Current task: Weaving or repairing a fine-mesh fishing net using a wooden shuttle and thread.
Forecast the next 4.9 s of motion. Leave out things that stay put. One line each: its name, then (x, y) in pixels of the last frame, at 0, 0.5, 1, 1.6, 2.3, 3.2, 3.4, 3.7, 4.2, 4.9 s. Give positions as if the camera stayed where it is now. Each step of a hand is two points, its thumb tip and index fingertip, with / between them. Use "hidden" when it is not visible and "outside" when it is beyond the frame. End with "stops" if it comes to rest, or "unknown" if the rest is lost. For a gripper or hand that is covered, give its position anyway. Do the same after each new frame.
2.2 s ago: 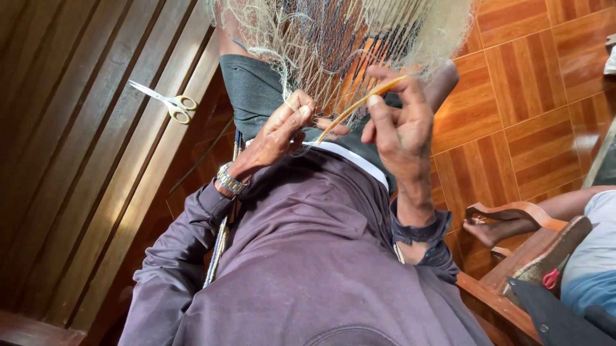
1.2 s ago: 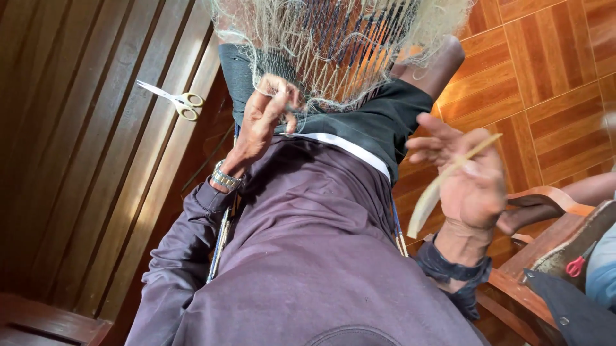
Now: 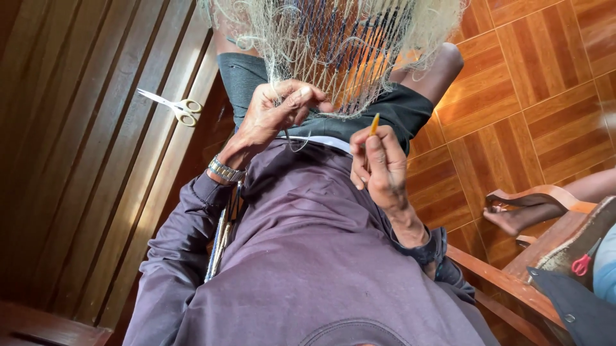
wooden netting shuttle: (373, 129) (341, 139) (337, 165) (318, 190) (313, 219) (369, 208) (407, 153) (373, 118) (348, 115) (360, 118)
fine-mesh fishing net: (329, 48) (327, 46) (329, 49) (326, 49) (322, 52) (323, 45) (323, 42) (317, 31) (313, 27) (320, 37)
left hand: (310, 89)/(324, 94) (293, 90)/(321, 58) (325, 101)/(324, 102) (309, 87)/(323, 88) (305, 88)/(323, 88) (305, 85)/(317, 85) (311, 83)/(322, 84) (308, 82)/(319, 82) (308, 85)/(318, 86) (308, 102)/(308, 83)
right hand: (375, 140)/(358, 141) (345, 149)/(333, 143) (320, 162)/(317, 166) (307, 185)/(304, 188) (299, 208)/(292, 209) (340, 194)/(333, 195) (385, 145)/(361, 160) (357, 108)/(338, 98) (329, 113)/(316, 109) (331, 111)/(327, 111)

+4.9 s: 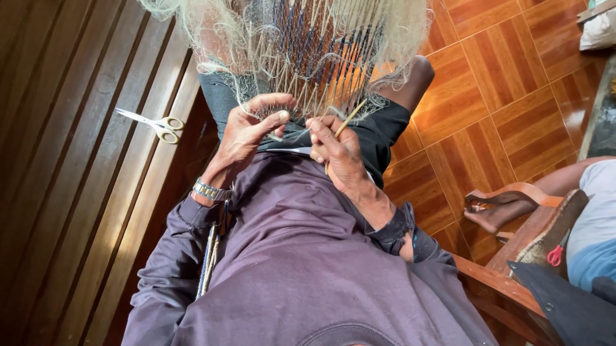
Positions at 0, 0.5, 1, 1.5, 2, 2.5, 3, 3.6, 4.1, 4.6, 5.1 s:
wooden netting shuttle: (341, 129) (352, 125) (352, 127) (352, 127) (353, 128) (356, 126) (355, 127) (345, 134) (347, 138) (342, 136) (343, 134)
fine-mesh fishing net: (298, 54) (299, 57) (302, 59) (301, 57) (295, 52) (302, 51) (304, 67) stops
left hand: (290, 115)/(289, 97) (248, 94)/(272, 106) (269, 110)/(273, 115) (281, 122)/(283, 118) (265, 104)/(279, 109) (265, 100)/(288, 110) (278, 118)/(280, 108) (287, 131)/(284, 120) (274, 114)/(276, 115) (285, 120)/(285, 123) (277, 116)/(285, 125)
right hand: (313, 123)/(309, 124) (326, 115)/(322, 115) (329, 116)/(324, 115) (328, 118)/(324, 117) (326, 120)/(322, 119) (328, 121)/(325, 121) (327, 120)/(323, 119) (317, 128)/(316, 128) (339, 124)/(319, 120) (314, 132)/(308, 127) (316, 129)/(317, 128)

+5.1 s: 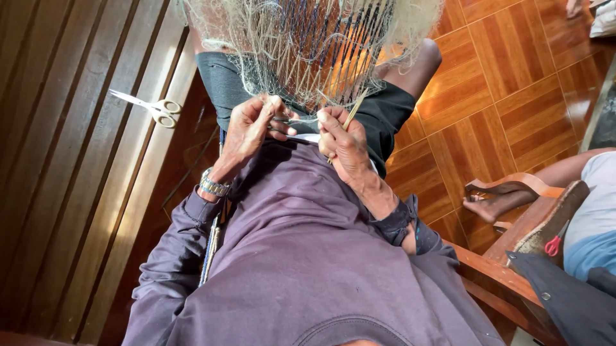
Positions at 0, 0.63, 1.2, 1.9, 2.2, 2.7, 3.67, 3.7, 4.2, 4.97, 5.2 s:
left hand: (280, 100)/(288, 110) (281, 101)/(291, 115) (281, 101)/(286, 110) (279, 102)/(283, 112) (274, 98)/(281, 113) (276, 101)/(285, 109) (283, 108)/(280, 96) (284, 110)/(281, 94) (285, 105)/(287, 106) (282, 102)/(291, 103) (280, 102)/(288, 108)
right hand: (321, 114)/(321, 114) (322, 115)/(323, 114) (326, 115)/(326, 114) (325, 115)/(326, 114) (326, 114)/(327, 115) (324, 114)/(325, 115) (320, 121)/(321, 117) (319, 121)/(321, 117) (317, 126)/(319, 122) (323, 122)/(324, 119) (327, 120)/(326, 115)

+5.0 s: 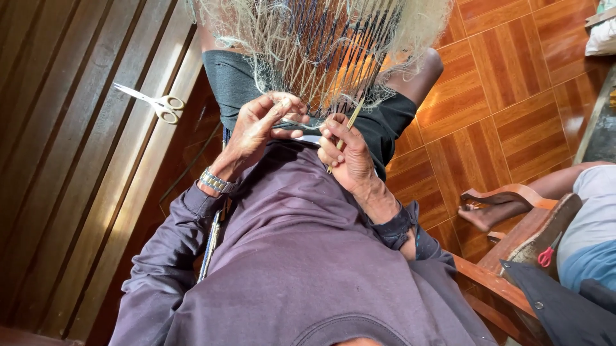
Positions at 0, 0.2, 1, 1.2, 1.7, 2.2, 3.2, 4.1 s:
wooden netting shuttle: (346, 131) (349, 126) (407, 104) (417, 101) (411, 96) (414, 101) (405, 97) (387, 99)
fine-mesh fishing net: (320, 53) (318, 52) (320, 53) (324, 53) (314, 35) (317, 35) (317, 49) (311, 28)
left hand: (290, 101)/(298, 103) (288, 102)/(295, 108) (278, 92)/(285, 95) (271, 88)/(281, 91) (294, 112)/(299, 91) (311, 110)/(314, 113) (316, 120)/(322, 110) (317, 102)/(323, 105)
right hand: (329, 123)/(330, 120) (332, 121)/(332, 117) (386, 85)/(365, 82) (396, 82)/(377, 80) (385, 81)/(369, 79) (393, 83)/(376, 80) (378, 83)/(361, 83) (373, 91)/(342, 95)

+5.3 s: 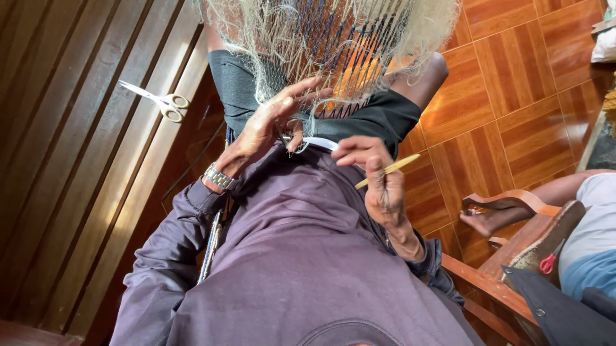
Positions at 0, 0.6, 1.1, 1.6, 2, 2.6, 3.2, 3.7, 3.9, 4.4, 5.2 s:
wooden netting shuttle: (388, 170) (463, 167) (408, 138) (339, 132) (340, 127) (364, 151) (350, 146) (349, 138) (389, 119) (371, 117) (375, 89)
fine-mesh fishing net: (325, 50) (324, 50) (319, 29) (317, 18) (317, 30) (317, 49) stops
left hand: (290, 101)/(317, 77) (283, 95)/(310, 75) (290, 97)/(314, 74) (290, 97)/(313, 71) (282, 98)/(303, 72) (276, 101)/(296, 75) (270, 93)/(291, 62) (269, 90)/(292, 61) (271, 91)/(296, 69) (306, 112)/(308, 110) (305, 110)/(305, 116)
right hand: (376, 158)/(339, 161) (469, 151)/(438, 141) (409, 140)/(383, 124) (344, 139)/(332, 133) (344, 137)/(332, 127) (367, 153)/(358, 149) (355, 150)/(350, 150) (360, 143)/(353, 140) (397, 129)/(390, 126) (350, 134)/(349, 122) (350, 96)/(343, 100)

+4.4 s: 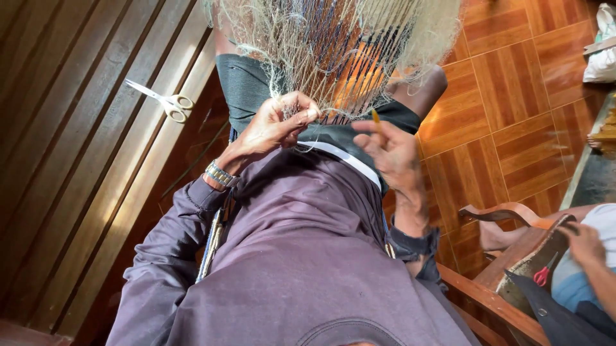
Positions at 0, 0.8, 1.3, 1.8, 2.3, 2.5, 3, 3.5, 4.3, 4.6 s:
wooden netting shuttle: (377, 123) (381, 96) (377, 95) (375, 100) (381, 138) (372, 150) (400, 140) (390, 169) (448, 147) (435, 173)
left hand: (315, 115)/(316, 113) (314, 113)/(314, 118) (305, 102)/(307, 108) (299, 96)/(322, 100) (294, 101)/(329, 93) (295, 103)/(325, 102) (296, 105)/(326, 101) (299, 102)/(324, 100) (298, 100)/(332, 101) (297, 100)/(328, 106)
right hand: (356, 138)/(355, 127) (357, 101)/(349, 106) (357, 99)/(351, 106) (367, 104)/(352, 114) (381, 141)/(373, 151) (377, 153)/(382, 161) (402, 142)/(403, 152) (389, 178)/(388, 189) (446, 158)/(434, 165) (420, 165)/(413, 151)

